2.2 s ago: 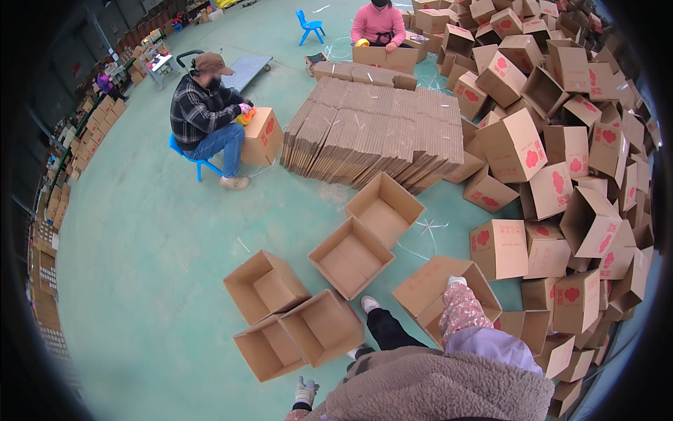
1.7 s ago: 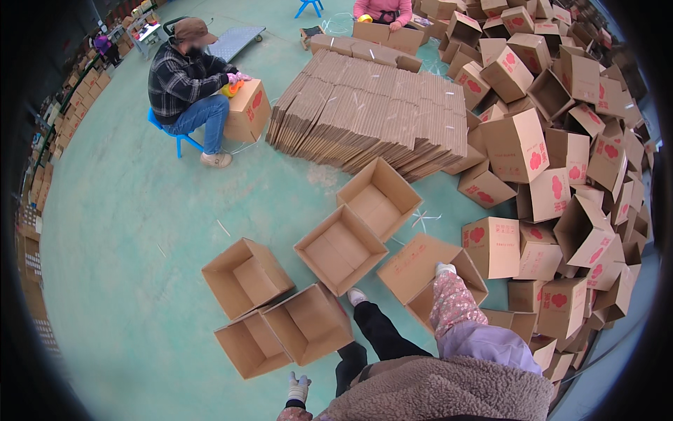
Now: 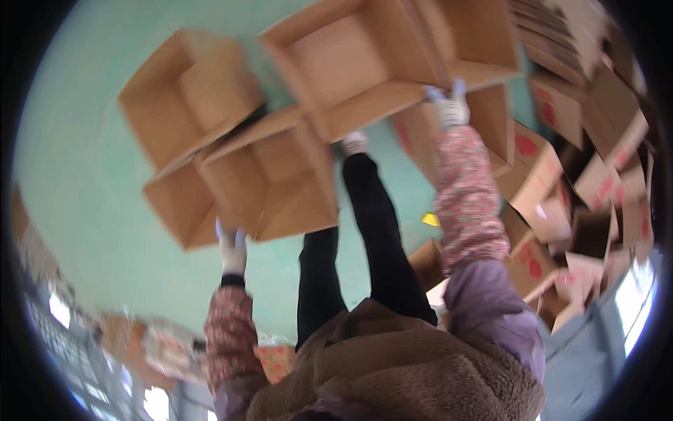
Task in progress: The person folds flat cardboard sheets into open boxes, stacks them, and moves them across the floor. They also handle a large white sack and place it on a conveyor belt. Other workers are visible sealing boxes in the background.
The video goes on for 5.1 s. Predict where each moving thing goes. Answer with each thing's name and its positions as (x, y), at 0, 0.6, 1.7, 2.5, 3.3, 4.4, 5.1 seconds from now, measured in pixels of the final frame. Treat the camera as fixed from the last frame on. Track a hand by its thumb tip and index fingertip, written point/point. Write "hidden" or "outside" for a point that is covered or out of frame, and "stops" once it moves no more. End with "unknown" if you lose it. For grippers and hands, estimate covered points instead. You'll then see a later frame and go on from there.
bunch of three open cardboard boxes: (415, 79) (421, 71) (485, 134) (490, 159) (496, 53) outside hidden
bunch of three open cardboard boxes: (231, 147) (225, 157) (161, 229) (150, 300) (168, 294) (93, 248) (48, 215)
left hand: (238, 231)/(215, 217) (229, 159)/(213, 146) (144, 250)/(136, 250) (147, 316)/(143, 317) (183, 312)/(182, 317) (105, 280)/(110, 283) (49, 224)/(51, 227)
right hand: (436, 81)/(445, 81) (438, 78)/(445, 79) (495, 172)/(494, 171) (492, 187)/(493, 188) (517, 110)/(527, 111) (115, 4)/outside unknown

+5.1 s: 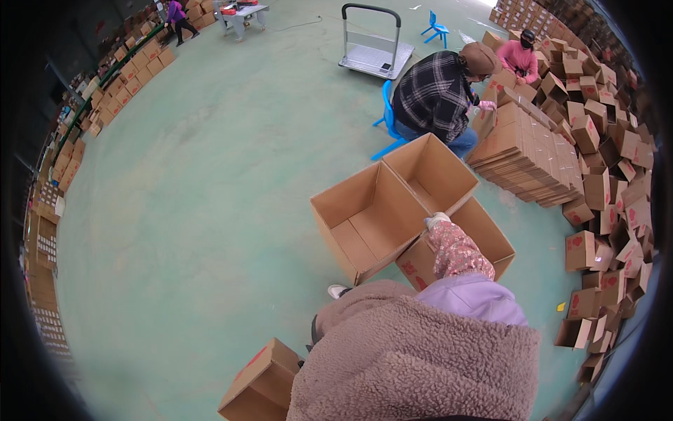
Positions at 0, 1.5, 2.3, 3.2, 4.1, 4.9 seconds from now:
bunch of three open cardboard boxes: (412, 208) (194, 169) (148, 134) (125, 121) (112, 102) (107, 92)
bunch of three open cardboard boxes: (261, 387) (105, 344) (68, 267) (61, 215) (63, 182) (64, 162)
left hand: (242, 399)/(235, 403) (102, 366)/(100, 369) (63, 278)/(60, 284) (55, 222)/(53, 226) (57, 188)/(55, 191) (58, 167)/(56, 169)
right hand: (424, 219)/(432, 219) (203, 168)/(211, 167) (153, 130)/(159, 128) (128, 112)/(131, 111) (113, 97)/(116, 95) (108, 88)/(109, 86)

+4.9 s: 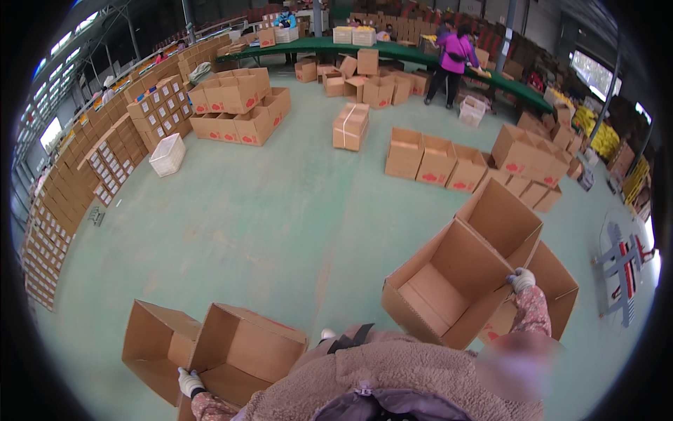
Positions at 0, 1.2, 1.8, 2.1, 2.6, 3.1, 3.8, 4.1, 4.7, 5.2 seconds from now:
bunch of three open cardboard boxes: (484, 265) (397, 114) (367, 81) (358, 70) (343, 54) (322, 46) (292, 43) (282, 44) (267, 48) (255, 50)
bunch of three open cardboard boxes: (216, 356) (221, 165) (225, 110) (228, 95) (238, 69) (236, 74) (233, 73) (236, 72) (234, 82) (228, 77)
left hand: (192, 372)/(182, 370) (195, 163)/(187, 161) (206, 101)/(200, 99) (207, 79)/(204, 79) (221, 53)/(216, 52) (216, 56)/(212, 55) (217, 53)/(212, 52) (223, 52)/(217, 51) (223, 62)/(215, 61) (216, 57)/(211, 56)
right hand: (508, 278)/(512, 276) (409, 109)/(415, 109) (376, 75)/(380, 75) (369, 61)/(372, 61) (353, 48)/(355, 48) (329, 41)/(330, 41) (296, 40)/(296, 40) (284, 41)/(283, 41) (267, 45)/(266, 44) (256, 46)/(255, 46)

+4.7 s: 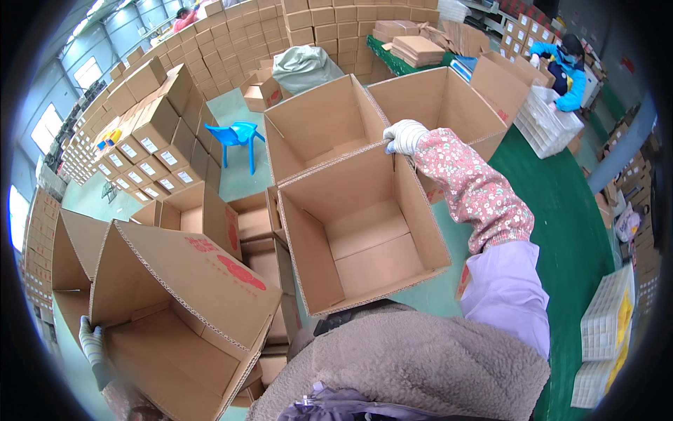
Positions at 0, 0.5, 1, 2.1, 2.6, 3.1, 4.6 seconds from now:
bunch of three open cardboard boxes: (373, 174) (359, 141) (346, 125) (317, 125) stops
bunch of three open cardboard boxes: (163, 310) (167, 265) (189, 223) (220, 136) (291, 93) (341, 94) (351, 93)
left hand: (96, 328)/(84, 313) (90, 274)/(82, 262) (111, 220)/(104, 215) (171, 116)/(169, 112) (273, 74)/(270, 72) (340, 76)/(333, 74) (296, 152)/(295, 157)
right hand: (388, 152)/(391, 143) (371, 101)/(372, 95) (353, 82)/(352, 79) (340, 89)/(342, 91) (363, 105)/(365, 111) (418, 123)/(415, 128) (360, 122)/(363, 132)

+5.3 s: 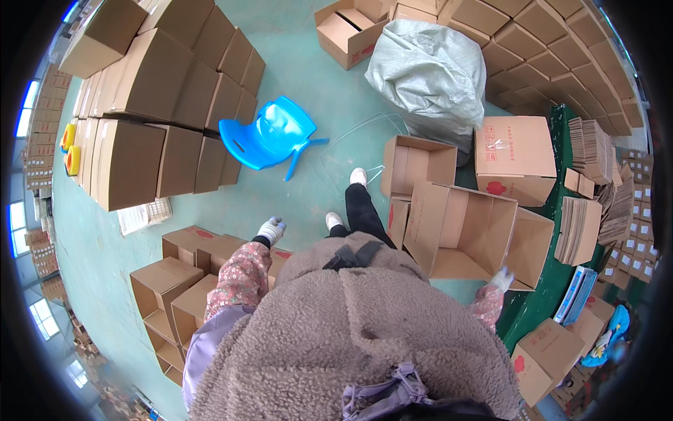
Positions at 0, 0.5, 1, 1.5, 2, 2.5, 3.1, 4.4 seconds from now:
large white woven sack: (429, 79) (429, 79) (413, 86) (405, 64) (418, 70) (476, 56) (480, 104) (452, 103)
left hand: (284, 225)/(281, 219) (292, 163)/(291, 161) (274, 98)/(273, 98) (362, 80)/(376, 59) (376, 76)/(373, 83) (492, 53)/(499, 58) (504, 92)/(508, 92) (425, 65)/(423, 50)
right hand: (503, 264)/(509, 270) (454, 112)/(452, 109) (410, 101)/(414, 98) (383, 87)/(384, 92) (407, 99)/(413, 102) (516, 105)/(512, 107) (492, 131)/(492, 130) (490, 150)/(501, 168)

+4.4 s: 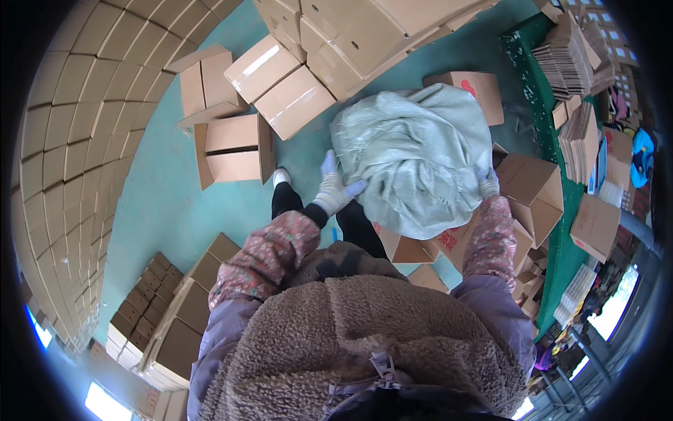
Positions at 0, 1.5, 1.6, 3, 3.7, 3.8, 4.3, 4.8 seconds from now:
large white woven sack: (412, 160) (427, 166) stops
pair of cardboard boxes with loose flaps: (223, 121) (232, 130) (232, 129) (223, 129) (184, 165) (174, 171) (165, 169) (348, 235)
left hand: (367, 185)/(337, 149) (240, 144)/(234, 153) (239, 142)/(232, 153) (223, 132)/(218, 150) (168, 186)/(171, 186) (155, 198)/(156, 197) (122, 245)/(121, 240) (265, 318)/(261, 295)
right hand: (476, 167)/(493, 165) (301, 213)/(296, 209) (304, 213)/(300, 209) (318, 210)/(316, 208) (301, 208)/(301, 204) (297, 208)/(296, 204) (316, 222)/(314, 215) (381, 277)/(376, 264)

